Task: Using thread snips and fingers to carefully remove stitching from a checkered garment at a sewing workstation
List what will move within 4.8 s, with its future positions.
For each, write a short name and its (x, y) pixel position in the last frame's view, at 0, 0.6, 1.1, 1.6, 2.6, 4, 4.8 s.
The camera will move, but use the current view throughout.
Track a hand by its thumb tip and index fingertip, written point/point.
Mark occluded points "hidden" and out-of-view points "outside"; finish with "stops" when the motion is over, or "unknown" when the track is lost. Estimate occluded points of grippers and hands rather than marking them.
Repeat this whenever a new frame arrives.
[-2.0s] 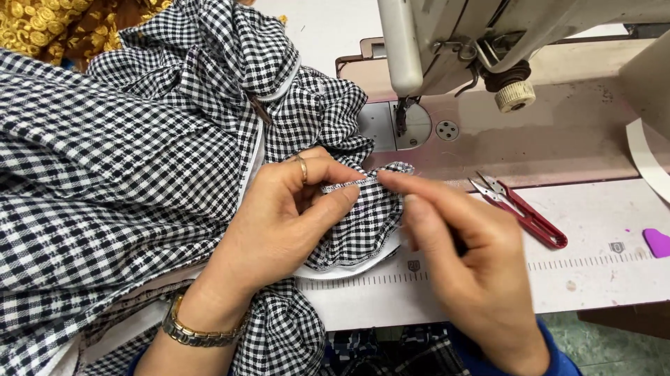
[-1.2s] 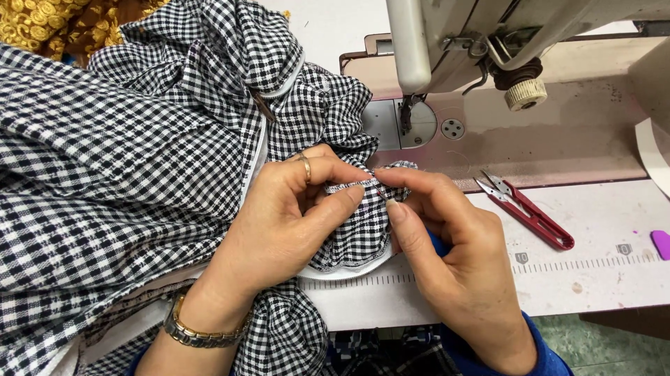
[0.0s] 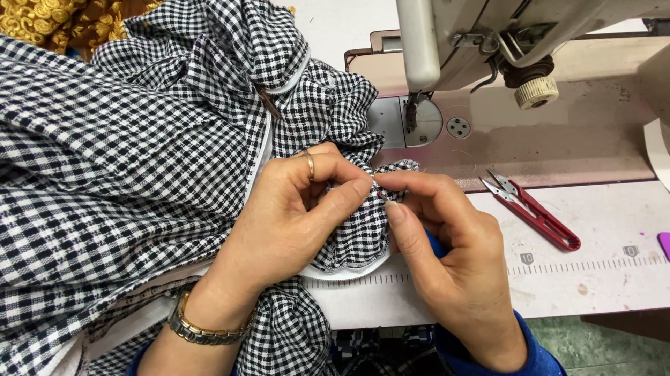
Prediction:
left hand: (367, 184)/(374, 194) (365, 184)/(372, 198) (368, 189)/(377, 201) (374, 188)/(381, 190) (372, 190)/(384, 186) (373, 193)/(374, 196) (374, 192)/(384, 184)
right hand: (391, 209)/(380, 182) (390, 213)/(380, 185) (383, 208)/(376, 184) (436, 183)/(423, 162) (399, 208)/(390, 177) (544, 166)/(484, 163) (401, 205)/(391, 172)

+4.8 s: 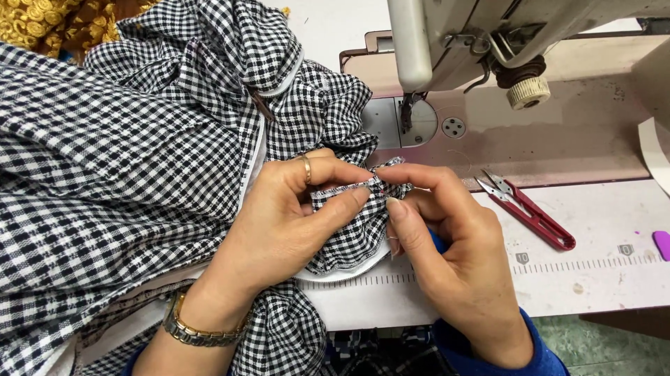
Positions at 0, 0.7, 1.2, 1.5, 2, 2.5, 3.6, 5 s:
left hand: (366, 194)/(377, 185) (363, 188)/(374, 191) (359, 186)/(375, 191) (360, 186)/(376, 187) (361, 186)/(377, 187) (362, 187)/(376, 189) (358, 185)/(374, 194) (357, 186)/(362, 205)

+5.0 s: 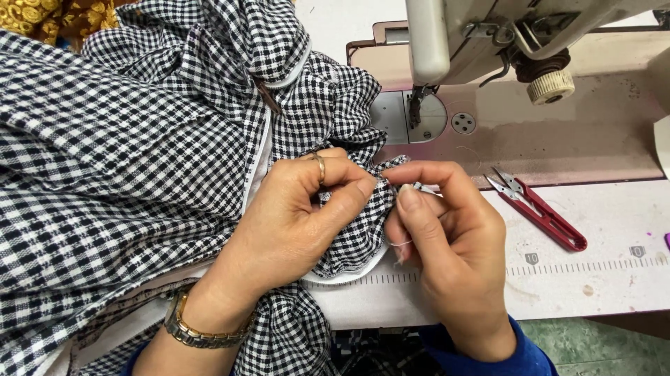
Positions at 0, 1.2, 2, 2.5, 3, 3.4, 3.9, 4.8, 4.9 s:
blue-handled seam ripper: hidden hidden hidden hidden (449, 194) (465, 185) (450, 245) (435, 244) (434, 244)
left hand: (369, 183)/(373, 203) (366, 201)/(367, 203) (371, 199)/(363, 206) (369, 186)/(368, 198) (371, 186)/(378, 194) (369, 178)/(370, 197) (361, 173)/(380, 191) (351, 173)/(381, 188) (352, 172)/(381, 189)
right hand: (405, 194)/(389, 178) (404, 187)/(382, 173) (402, 186)/(381, 176) (399, 192)/(383, 172) (404, 189)/(398, 186) (429, 168)/(426, 155) (402, 205)/(386, 178) (386, 209)/(381, 178) (387, 210)/(382, 178)

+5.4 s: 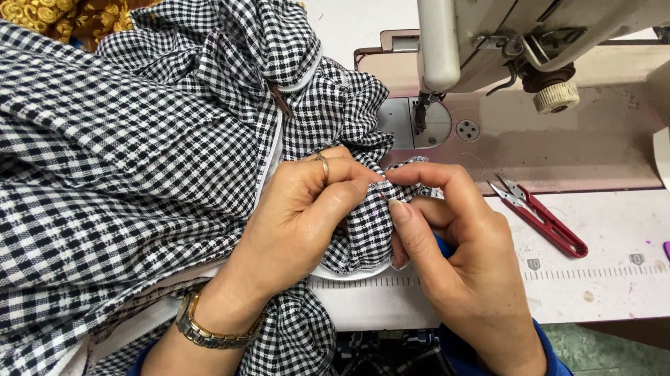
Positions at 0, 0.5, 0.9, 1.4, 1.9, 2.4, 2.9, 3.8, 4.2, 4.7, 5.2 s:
blue-handled seam ripper: (440, 245) (437, 243) (436, 241) (431, 238) (457, 227) (483, 215) (454, 209) (510, 193) (455, 216) (473, 183) (447, 245)
left hand: (365, 178)/(386, 198) (368, 181)/(388, 195) (367, 181)/(388, 196) (374, 185)/(389, 200) (389, 197)/(385, 200) (392, 198)/(382, 204) (386, 205)/(385, 201) (388, 207)/(381, 203) (392, 206)/(379, 206) (379, 186)/(386, 189) (377, 185)/(389, 186)
right hand: (394, 210)/(390, 181) (392, 206)/(389, 178) (391, 205)/(391, 179) (392, 204)/(392, 173) (405, 187)/(384, 178) (437, 195)/(438, 187) (402, 191)/(412, 195) (480, 192)/(481, 182) (415, 204)/(410, 190) (474, 183)/(428, 167) (405, 213)/(399, 181)

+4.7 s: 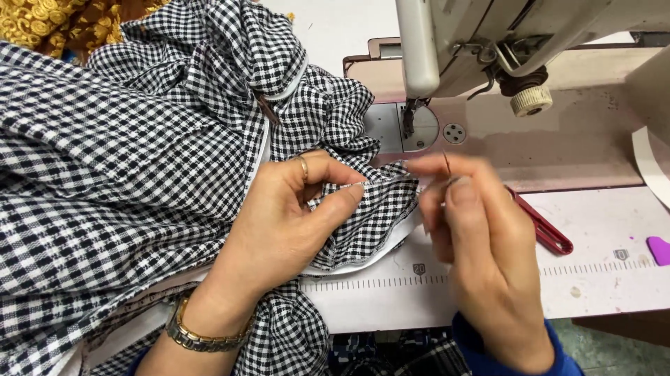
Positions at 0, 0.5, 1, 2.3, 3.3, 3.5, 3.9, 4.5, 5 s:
blue-handled seam ripper: (450, 183) (429, 243) (428, 243) hidden (436, 249) (434, 248) (432, 247) (429, 246) (418, 247)
right hand: (450, 183)/(408, 168) (388, 214)/(381, 183) (385, 214)/(380, 183) (386, 200)/(374, 188) (394, 213)/(383, 184) (392, 213)/(383, 184) (389, 213)/(382, 186) (386, 215)/(379, 187) (381, 217)/(376, 188)

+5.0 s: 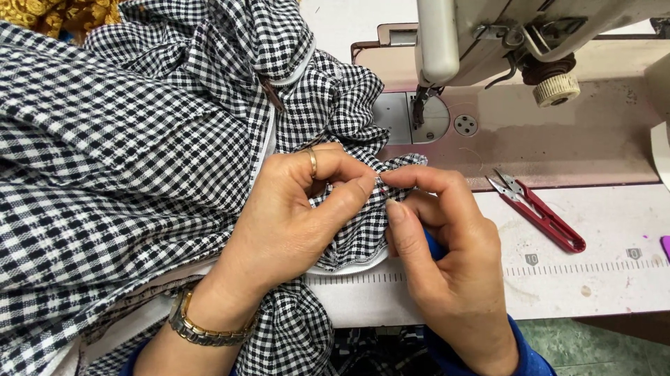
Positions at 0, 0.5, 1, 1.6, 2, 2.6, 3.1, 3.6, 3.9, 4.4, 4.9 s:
blue-handled seam ripper: (431, 242) (429, 243) (431, 240) (454, 222) (468, 212) (432, 205) (501, 193) (457, 187) (450, 208) (441, 242) (434, 240)
left hand: (372, 180)/(379, 193) (367, 181)/(379, 193) (377, 193)/(384, 193) (373, 192)/(380, 192) (379, 189)/(383, 191) (377, 195)/(384, 196) (371, 188)/(376, 196) (371, 184)/(373, 192) (365, 181)/(371, 190) (356, 174)/(371, 183) (347, 171)/(371, 186)
right hand: (393, 210)/(388, 180) (393, 210)/(390, 182) (393, 202)/(394, 175) (510, 186)/(461, 181) (425, 192)/(435, 182) (397, 190)/(409, 191) (461, 169)/(472, 178) (416, 169)/(421, 176) (440, 177)/(424, 160) (398, 204)/(388, 177) (390, 205)/(389, 179)

